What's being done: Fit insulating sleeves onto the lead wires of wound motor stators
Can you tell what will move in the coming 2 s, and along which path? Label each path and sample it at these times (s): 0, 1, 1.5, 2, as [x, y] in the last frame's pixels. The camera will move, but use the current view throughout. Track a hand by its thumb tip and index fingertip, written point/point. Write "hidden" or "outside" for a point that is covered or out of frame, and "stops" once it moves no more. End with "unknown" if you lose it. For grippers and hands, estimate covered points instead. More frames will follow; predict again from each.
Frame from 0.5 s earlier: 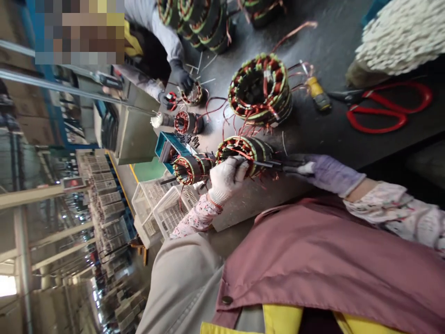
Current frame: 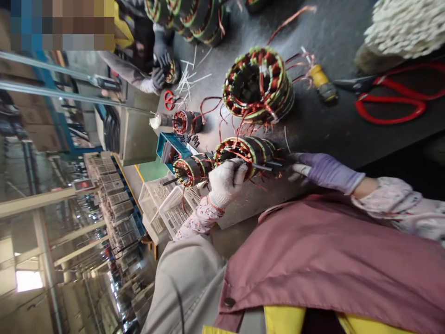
left hand: [245, 166]/[242, 163] [236, 162]/[237, 162] [237, 163]/[236, 163] [242, 164]/[239, 161]

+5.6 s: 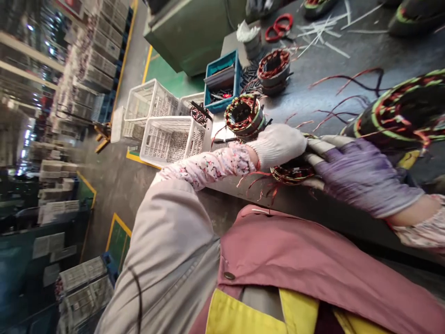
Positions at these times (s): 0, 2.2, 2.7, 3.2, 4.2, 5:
wound motor stator: [293, 163] [281, 154] [244, 157] stops
wound motor stator: hidden [306, 156] [289, 159] stops

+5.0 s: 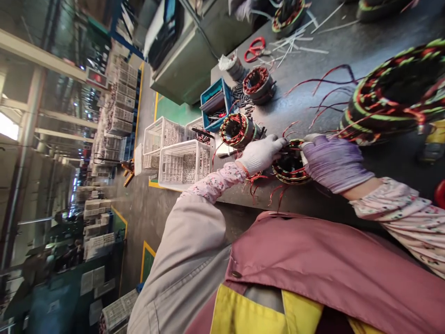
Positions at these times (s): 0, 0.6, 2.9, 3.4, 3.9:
wound motor stator: [292, 161] [282, 163] [275, 166] [295, 158] [258, 170]
left hand: [275, 154]/[281, 144] [277, 164]/[271, 162] [286, 147]/[299, 149] [306, 176]/[306, 174] [279, 189]/[283, 183]
right hand: [307, 151]/[305, 149] [282, 149]/[290, 145] [298, 181]/[299, 166] [321, 166]/[311, 148] unknown

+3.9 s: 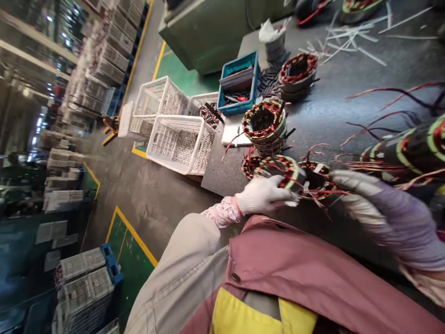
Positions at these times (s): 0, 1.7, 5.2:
wound motor stator: [280, 176] [254, 161] [254, 161]
wound motor stator: [316, 181] [306, 181] [291, 184]
left hand: [291, 201]/[293, 194] [334, 176]/[324, 181] [289, 206]/[286, 199]

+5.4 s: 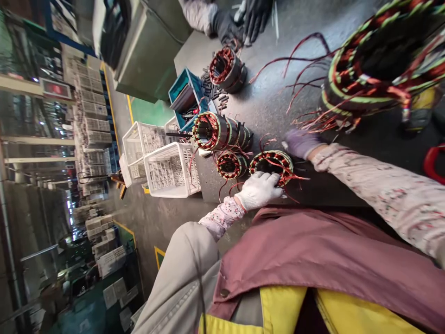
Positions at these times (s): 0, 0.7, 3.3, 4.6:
wound motor stator: [271, 169] [274, 170] [227, 159] [230, 141]
stack of stators with black sleeves: [218, 133] [218, 133] [217, 121] [214, 101]
left hand: [281, 191]/[276, 185] [297, 195]/[290, 187] [251, 168]/[250, 165] [261, 172]/[263, 167]
right hand: [279, 141]/[293, 144] [321, 171]/[316, 165] [214, 129]/[216, 112] [271, 160]/[272, 157]

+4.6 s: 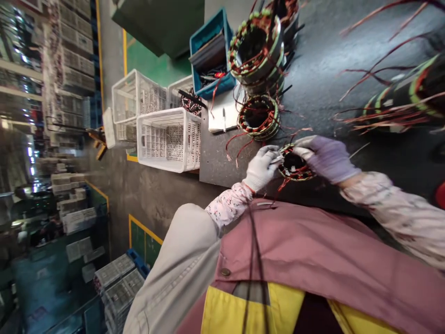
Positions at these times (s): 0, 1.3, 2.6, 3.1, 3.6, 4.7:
left hand: [280, 160]/[281, 155] [298, 151]/[292, 154] [288, 174]/[293, 167] [287, 165]/[282, 170] [280, 173]/[280, 158] [292, 154]/[292, 150]
right hand: [298, 148]/[296, 146] [299, 177]/[299, 165] [296, 175]/[298, 169] [320, 172]/[319, 162] [293, 165]/[296, 160] [320, 143]/[311, 134]

